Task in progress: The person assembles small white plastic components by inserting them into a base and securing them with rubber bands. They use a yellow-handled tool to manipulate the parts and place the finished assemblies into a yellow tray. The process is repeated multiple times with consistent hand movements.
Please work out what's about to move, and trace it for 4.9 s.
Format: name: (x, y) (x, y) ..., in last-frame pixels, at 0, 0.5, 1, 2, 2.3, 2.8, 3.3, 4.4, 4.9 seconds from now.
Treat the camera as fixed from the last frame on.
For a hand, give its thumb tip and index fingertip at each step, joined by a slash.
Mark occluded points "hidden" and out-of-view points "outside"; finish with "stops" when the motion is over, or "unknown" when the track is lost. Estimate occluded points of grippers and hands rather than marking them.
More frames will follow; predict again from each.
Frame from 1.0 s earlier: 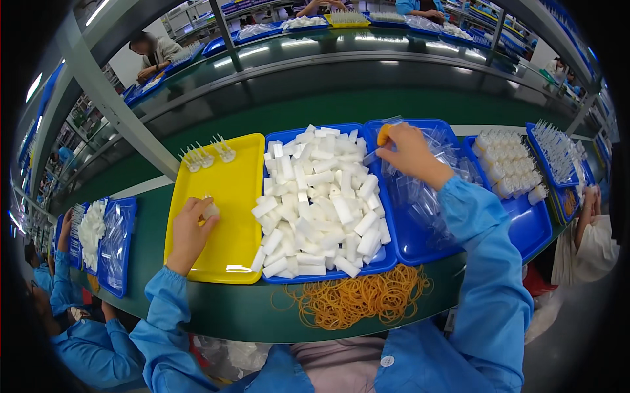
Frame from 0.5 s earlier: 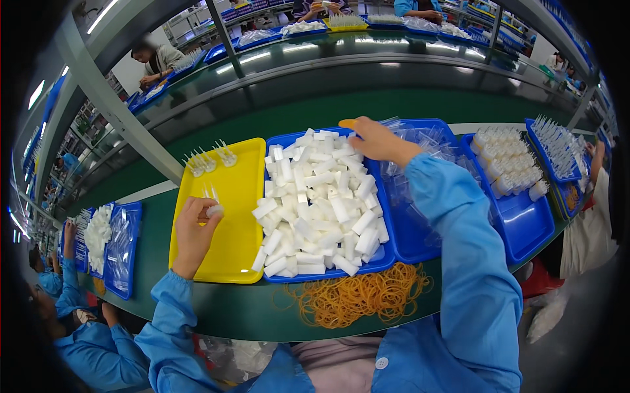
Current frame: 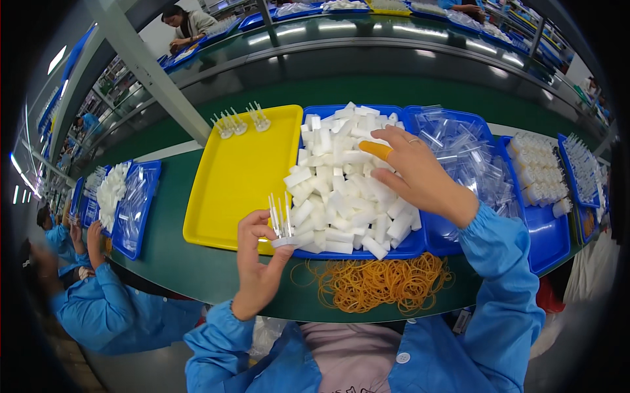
white plastic base with prongs: (283, 234) (274, 221) (262, 239) (367, 328) (372, 326) (369, 327) (365, 322) (363, 307) (363, 310)
white foam sleeve: hidden hidden hidden (417, 288) (419, 288) (410, 303) (382, 322) (377, 304) (378, 306)
left hand: (287, 243)/(274, 238) (264, 227)/(273, 208) (263, 247)/(251, 241) (355, 340)/(361, 325) (362, 339)/(369, 326) (359, 337)/(369, 323) (360, 330)/(363, 316) (356, 315)/(362, 312) (356, 318)/(365, 315)
right hand: (377, 173)/(370, 148) (306, 240)/(299, 219) (337, 199)/(339, 188) (436, 275)/(426, 270) (438, 272)/(425, 269) (424, 288)/(414, 286) (396, 318)/(393, 301) (424, 240)/(415, 232) (418, 247)/(412, 243)

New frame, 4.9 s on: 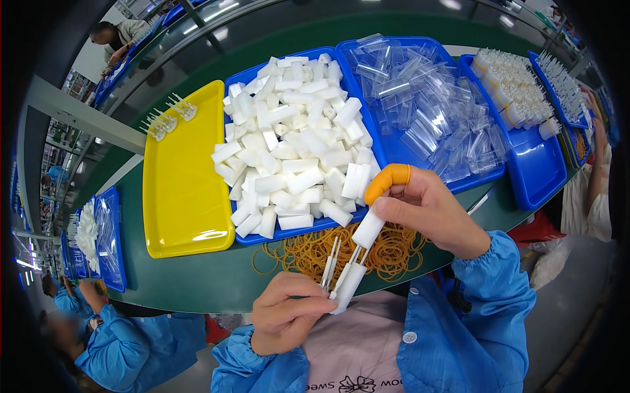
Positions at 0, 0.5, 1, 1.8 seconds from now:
white plastic base with prongs: (331, 296) (331, 295) (306, 277) (324, 289)
white foam sleeve: (348, 287) (353, 286) (321, 259) (342, 278)
white foam sleeve: (369, 228) (349, 273) (308, 254) (334, 269)
white foam sleeve: (336, 213) (336, 213) (336, 213) (353, 227)
left hand: (327, 305)/(333, 303) (329, 303)/(331, 295) (300, 283)/(293, 269) (320, 298)/(325, 294)
right hand: (376, 207)/(370, 203) (358, 260)/(358, 250) (347, 238)/(349, 202) (362, 205)/(350, 199)

